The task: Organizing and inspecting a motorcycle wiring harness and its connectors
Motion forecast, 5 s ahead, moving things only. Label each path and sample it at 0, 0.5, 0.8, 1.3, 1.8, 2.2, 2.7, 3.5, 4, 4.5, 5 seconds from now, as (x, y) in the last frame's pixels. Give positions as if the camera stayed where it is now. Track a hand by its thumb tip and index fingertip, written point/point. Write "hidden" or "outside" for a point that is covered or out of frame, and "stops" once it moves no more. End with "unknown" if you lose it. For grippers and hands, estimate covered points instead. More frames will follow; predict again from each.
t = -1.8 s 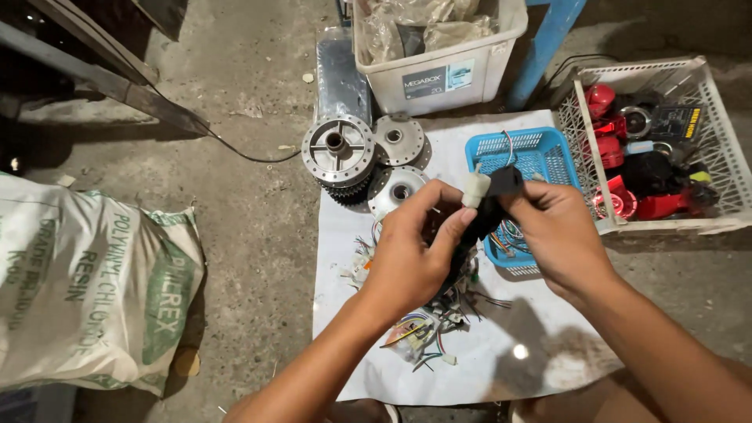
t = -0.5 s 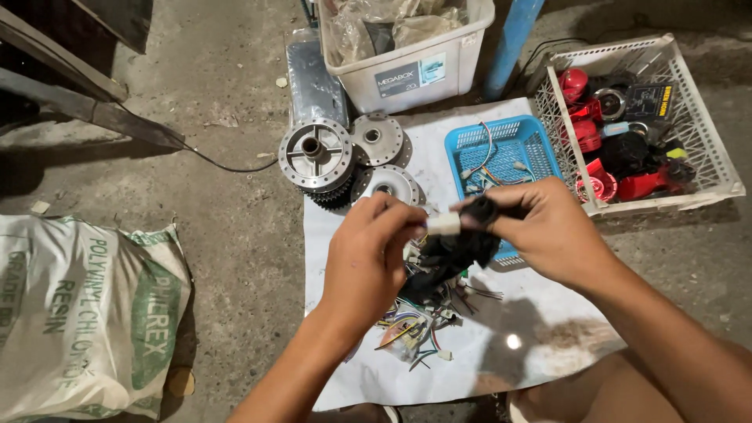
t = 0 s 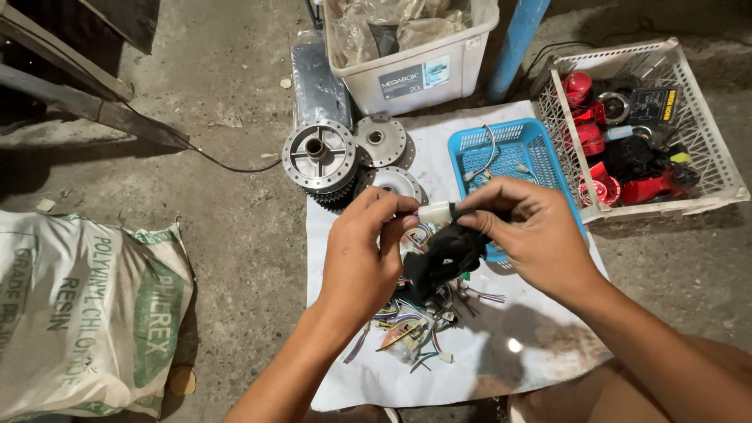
black cloth rag: (447, 255) (445, 265) (452, 273) (446, 235) (457, 231) (453, 240) (435, 260) (422, 295) (407, 279) (419, 261) (426, 264)
white connector with short wires: (432, 214) (433, 231) (438, 225) (429, 186) (424, 192) (434, 198) (437, 200) (344, 174) (354, 173) (401, 199) (433, 212)
left hand: (406, 224)/(418, 213) (401, 233)/(417, 220) (407, 230)/(420, 220) (421, 214)/(426, 201) (426, 224)/(426, 206) (434, 224)/(427, 202) (433, 214)/(428, 197) (343, 169)/(356, 175) (363, 174)/(362, 202) (416, 207)/(409, 200) (439, 224)/(438, 206)
right hand: (464, 224)/(461, 216) (462, 242)/(447, 227) (465, 238)/(460, 213) (468, 225)/(459, 184) (473, 205)/(461, 188) (456, 210)/(452, 204) (444, 237)/(438, 243) (429, 272)/(417, 263) (426, 281)/(413, 267) (441, 220)/(433, 214) (446, 239)/(441, 236)

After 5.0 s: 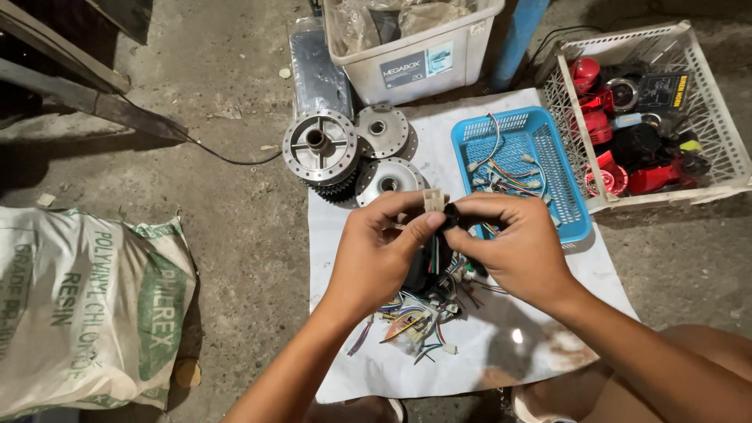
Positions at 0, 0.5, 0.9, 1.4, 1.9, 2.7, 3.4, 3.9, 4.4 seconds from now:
black cloth rag: (428, 258) (436, 257) (438, 247) (454, 242) (461, 257) (460, 265) (458, 266) (451, 244) (445, 254)
white connector with short wires: (434, 204) (431, 210) (415, 198) (431, 209) (441, 215) (436, 218) (439, 218) (424, 209) (433, 216)
left hand: (440, 217)/(439, 198) (437, 225)/(432, 205) (426, 209)/(418, 183) (432, 229)/(434, 190) (433, 226)/(442, 201) (445, 233)/(437, 201) (446, 235)/(438, 204) (424, 221)/(430, 194) (420, 227)/(432, 206)
right hand: (447, 232)/(442, 229) (455, 242)/(442, 233) (444, 222)/(444, 194) (451, 225)/(447, 203) (456, 223)/(455, 214) (453, 223)/(447, 215) (451, 220)/(445, 223) (460, 203)/(452, 196) (456, 213)/(460, 196)

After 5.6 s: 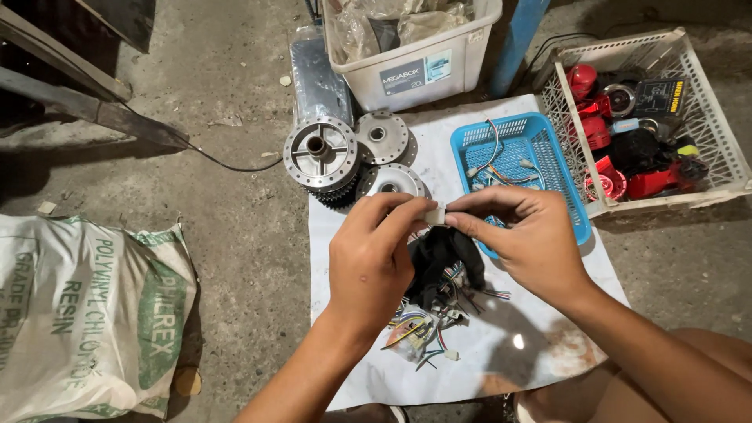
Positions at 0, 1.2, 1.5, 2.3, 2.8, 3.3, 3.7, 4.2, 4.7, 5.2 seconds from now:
black cloth rag: (444, 258) (417, 267) (412, 265) (454, 272) (448, 263) (453, 281) (454, 272) (453, 257) (464, 254) (456, 256)
white connector with short wires: (434, 216) (421, 216) (404, 213) (418, 218) (423, 226) (436, 244) (436, 230) (425, 215) (420, 206) (432, 201)
left hand: (418, 209)/(435, 202) (410, 214)/(423, 205) (400, 216)/(409, 202) (413, 222)/(423, 210) (418, 226)/(428, 214) (427, 240)/(438, 234) (424, 231)/(438, 220) (422, 220)/(425, 207) (408, 214)/(412, 202) (431, 222)/(430, 206)
right hand: (455, 223)/(454, 209) (449, 227)/(441, 217) (427, 261)/(425, 205) (456, 222)/(441, 212) (457, 240)/(445, 224) (455, 257)/(448, 252) (456, 241)/(447, 241) (461, 221)/(450, 216) (468, 194)/(460, 196) (458, 204)/(445, 205)

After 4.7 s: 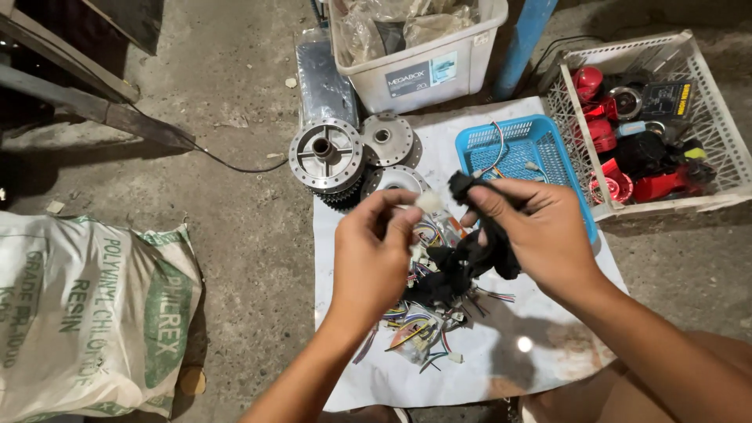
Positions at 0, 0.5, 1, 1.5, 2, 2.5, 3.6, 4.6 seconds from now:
black cloth rag: (470, 253) (462, 255) (467, 266) (466, 266) (460, 271) (454, 281) (443, 277) (428, 287)
white connector with short wires: (427, 204) (438, 199) (458, 210) (447, 203) (444, 204) (425, 200) (430, 215) hidden
left hand: (415, 212)/(418, 201) (437, 220)/(436, 204) (456, 237)/(455, 220) (447, 228)/(439, 212) (444, 236)/(443, 233) (421, 232)/(419, 219) (457, 260)/(450, 237) (392, 273)/(390, 268)
right hand: (475, 193)/(467, 195) (464, 203)/(451, 204) (459, 217)/(454, 212) (462, 204)/(457, 208) (459, 208)/(451, 215) (435, 234)/(426, 236) (439, 206)/(431, 205) (434, 290)/(442, 285)

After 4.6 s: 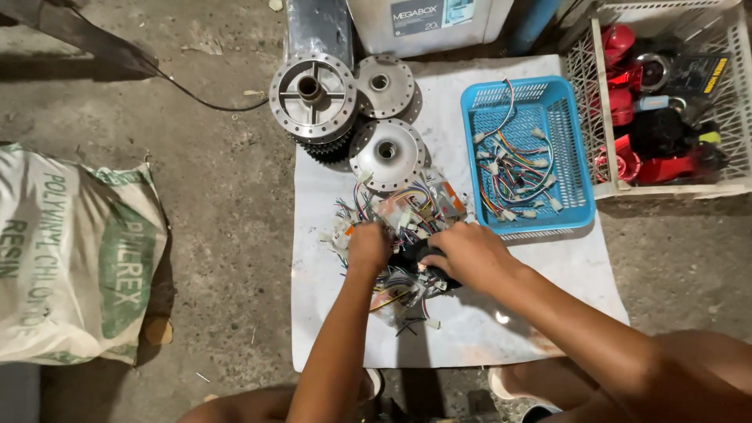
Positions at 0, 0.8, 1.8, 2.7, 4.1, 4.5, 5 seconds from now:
black cloth rag: (425, 258) (439, 243) (450, 236) (447, 220) (447, 250) (434, 253) (426, 263)
multicolored wire harness with two white plugs: hidden (386, 159) (454, 201) (428, 198) (435, 214) (420, 229) (413, 230)
left hand: (385, 237)/(383, 232) (392, 167)/(386, 162) (444, 241)/(445, 219) (418, 234)/(421, 227) (404, 233)/(415, 229) (398, 237)/(410, 229) (396, 240)/(408, 229)
right hand: (431, 262)/(440, 258) (441, 219)/(434, 215) (466, 221)/(442, 200) (472, 195)/(461, 158) (483, 229)/(478, 206) (471, 240)/(460, 213) (471, 250)/(466, 239)

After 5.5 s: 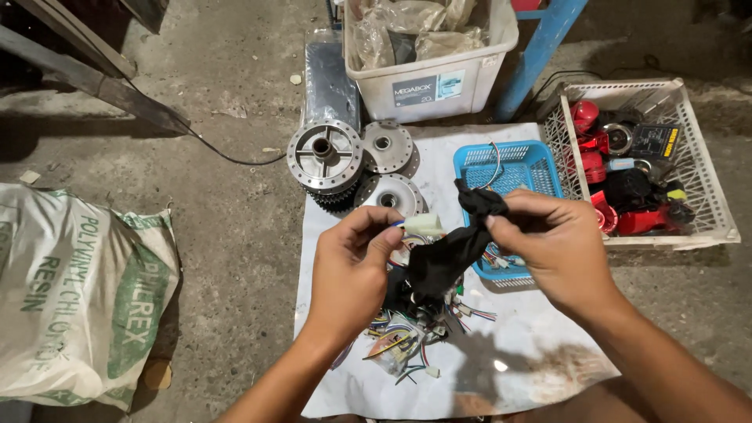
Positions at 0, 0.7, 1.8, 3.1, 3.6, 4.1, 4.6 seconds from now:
black cloth rag: (449, 253) (461, 235) (428, 301) (424, 284) (420, 299) (421, 292) (468, 208)
multicolored wire harness with two white plugs: (412, 226) (375, 177) (424, 235) (421, 233) (352, 226) (423, 207) (360, 194)
left hand: (398, 233)/(408, 226) (370, 195)/(369, 179) (439, 249)/(442, 255) (448, 251)/(432, 231) (322, 178)/(340, 190) (435, 258)/(443, 248) (369, 201)/(389, 207)
right hand: (488, 223)/(485, 224) (500, 213)/(487, 201) (437, 283)/(421, 263) (431, 274)/(425, 265) (420, 312)/(413, 313) (446, 290)/(431, 282) (507, 210)/(492, 211)

